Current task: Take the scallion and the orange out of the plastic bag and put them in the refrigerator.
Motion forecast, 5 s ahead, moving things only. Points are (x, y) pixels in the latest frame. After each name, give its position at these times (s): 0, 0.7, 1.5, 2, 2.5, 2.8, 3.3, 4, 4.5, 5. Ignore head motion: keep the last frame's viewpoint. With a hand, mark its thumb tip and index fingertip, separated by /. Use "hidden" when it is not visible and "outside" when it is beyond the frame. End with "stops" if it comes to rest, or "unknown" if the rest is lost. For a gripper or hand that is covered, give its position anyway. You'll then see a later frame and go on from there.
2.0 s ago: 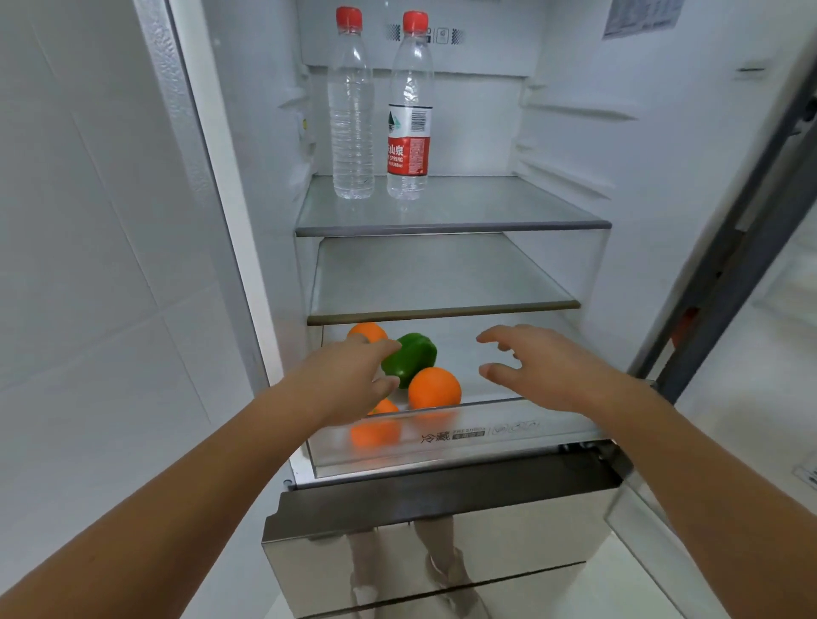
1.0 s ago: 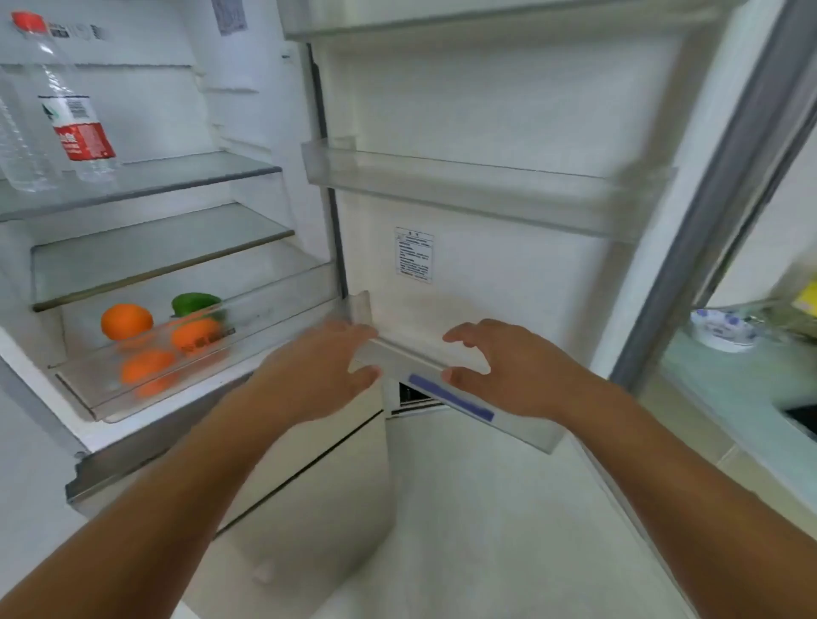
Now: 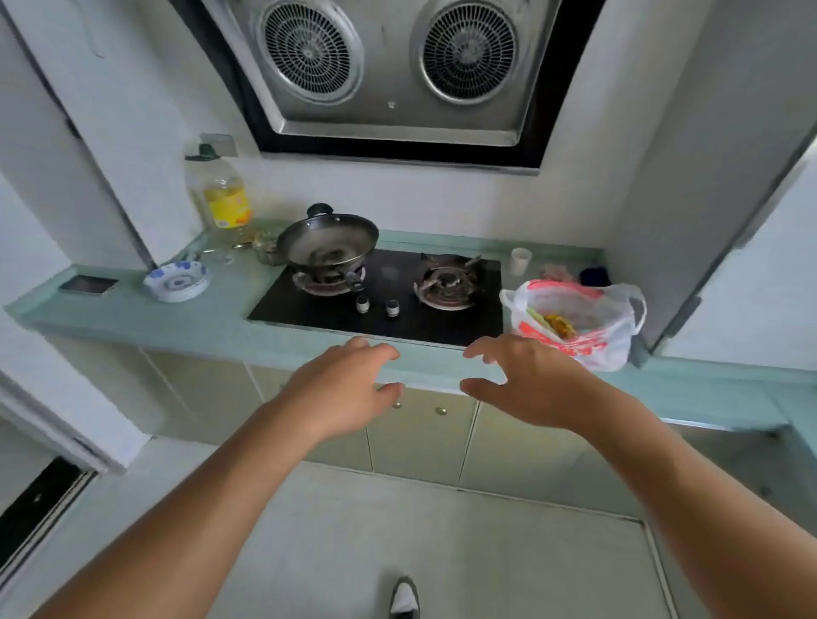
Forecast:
green scallion stalk: (539, 318) (539, 318) (539, 318) (558, 337) (573, 261) (569, 239) (539, 272) (580, 267) (562, 261) (483, 311)
orange: hidden (532, 324) (532, 324) (532, 324) (532, 324) (532, 324) (557, 313) (594, 295) (592, 276) (518, 314)
left hand: (404, 380)/(400, 348) (544, 299)/(542, 291) (549, 307)/(551, 304) (538, 324)/(543, 327) (563, 261)/(559, 263) (561, 243)/(558, 244) (532, 276)/(530, 278) (565, 277)/(563, 273) (555, 270)/(551, 271) (488, 322)/(484, 323)
right hand: (461, 381)/(464, 351) (582, 299)/(582, 291) (584, 295)/(578, 295) (613, 310)/(603, 310) (603, 307)/(594, 305) (569, 316)/(558, 308) (531, 343)/(518, 320) (586, 303)/(594, 281) (583, 285)/(588, 262) (527, 328)/(503, 301)

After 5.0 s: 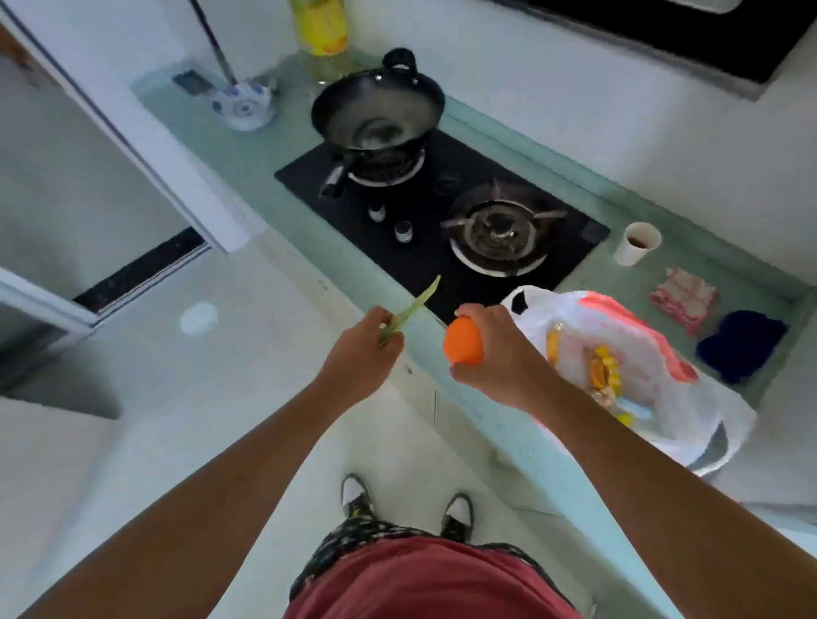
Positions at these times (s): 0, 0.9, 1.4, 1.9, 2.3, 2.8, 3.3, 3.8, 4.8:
green scallion stalk: (410, 310) outside outside outside outside outside outside hidden hidden
orange: (463, 342) outside outside outside outside outside outside outside outside
left hand: (397, 330)/(396, 328) outside outside outside outside outside outside outside outside
right hand: (453, 370)/(457, 312) outside outside outside outside outside outside outside outside

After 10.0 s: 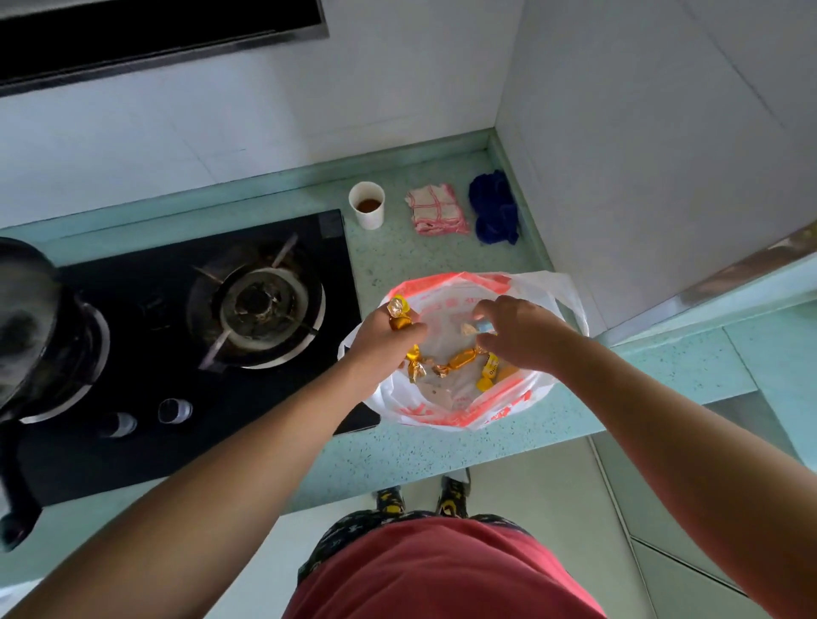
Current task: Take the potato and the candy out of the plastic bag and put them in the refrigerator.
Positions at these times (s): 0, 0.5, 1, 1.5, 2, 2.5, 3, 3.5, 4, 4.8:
potato: (506, 373) (499, 364) (492, 355) (463, 306) (366, 403) outside hidden hidden hidden hidden
bunch of gold and yellow wrapped candies: (405, 325) (417, 340) (406, 337) (336, 315) (261, 477) outside hidden hidden hidden hidden
left hand: (423, 333)/(415, 333) (433, 340)/(428, 347) (424, 336)/(425, 340) (358, 326)/(354, 326) (289, 483)/(278, 486) outside unknown
right hand: (479, 334)/(475, 315) (502, 394)/(498, 348) (491, 380)/(494, 331) (450, 340)/(459, 279) (378, 444)/(347, 386) outside unknown

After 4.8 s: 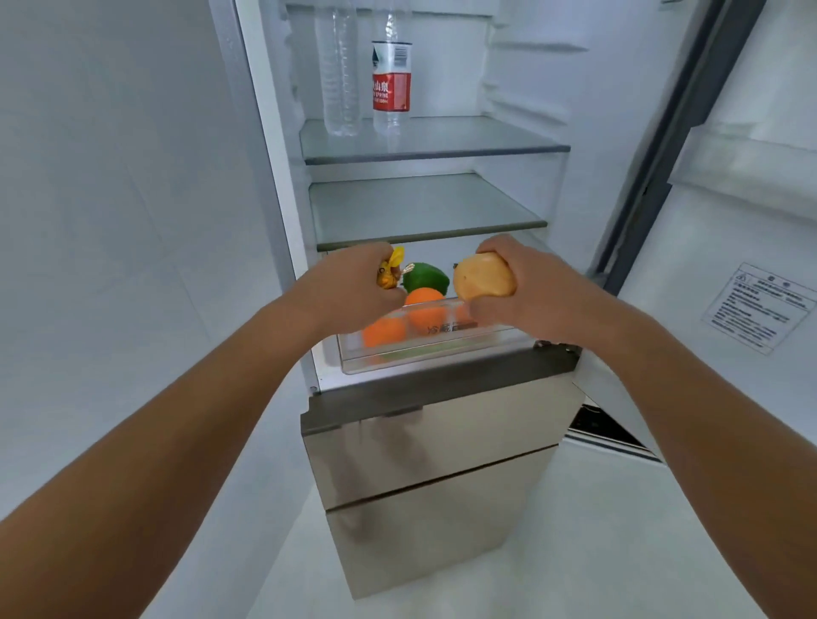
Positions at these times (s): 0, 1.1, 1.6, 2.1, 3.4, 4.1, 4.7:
potato: (484, 278) (475, 275) (468, 274) stops
bunch of gold and yellow wrapped candies: (391, 268) (400, 256) (432, 231) (595, 163) (773, 180) stops
clear plastic fridge drawer: (440, 316) (440, 316) (440, 316) (440, 316) (440, 316) (440, 316) (458, 304)
left hand: (407, 288)/(390, 285) (417, 264)/(407, 258) (447, 244)/(433, 240) (615, 198)/(593, 186) outside (455, 236)/(440, 211) (411, 314)/(401, 272)
right hand: (461, 309)/(473, 256) (477, 280)/(471, 248) (513, 256)/(512, 233) (636, 295)/(639, 272) (668, 308)/(669, 286) (488, 295)/(483, 259) (490, 295)/(485, 258)

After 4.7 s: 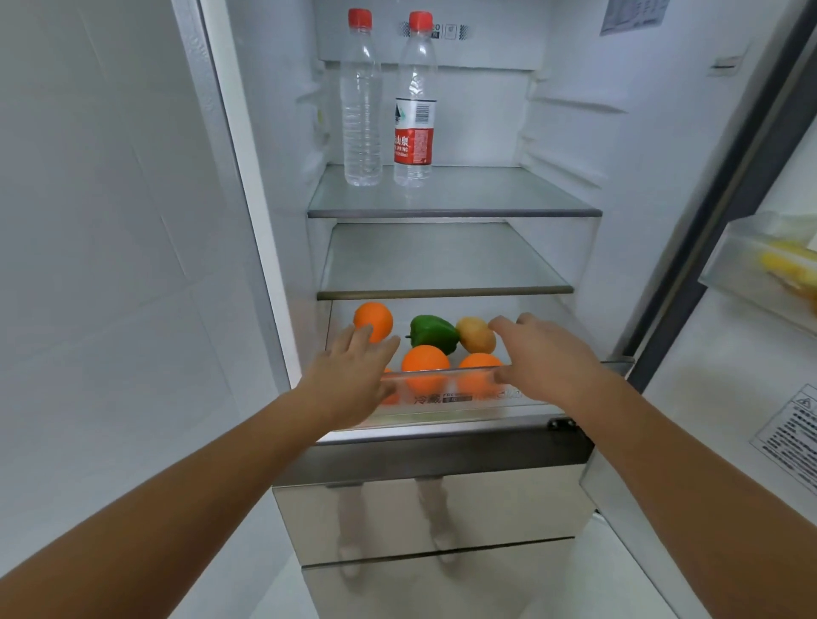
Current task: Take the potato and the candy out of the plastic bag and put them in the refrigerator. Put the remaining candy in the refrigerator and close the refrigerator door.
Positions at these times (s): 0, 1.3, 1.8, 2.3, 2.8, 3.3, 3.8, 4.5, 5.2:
clear plastic fridge drawer: (453, 373) (433, 307) (424, 322) (424, 322) (424, 322) hidden hidden hidden hidden
left hand: (397, 379)/(395, 331) (385, 308)/(379, 280) (406, 354)/(405, 315) (529, 476)/(546, 419) unknown
right hand: (489, 368)/(489, 326) (481, 308)/(476, 283) (481, 370)/(492, 335) (663, 577)/(695, 520) unknown

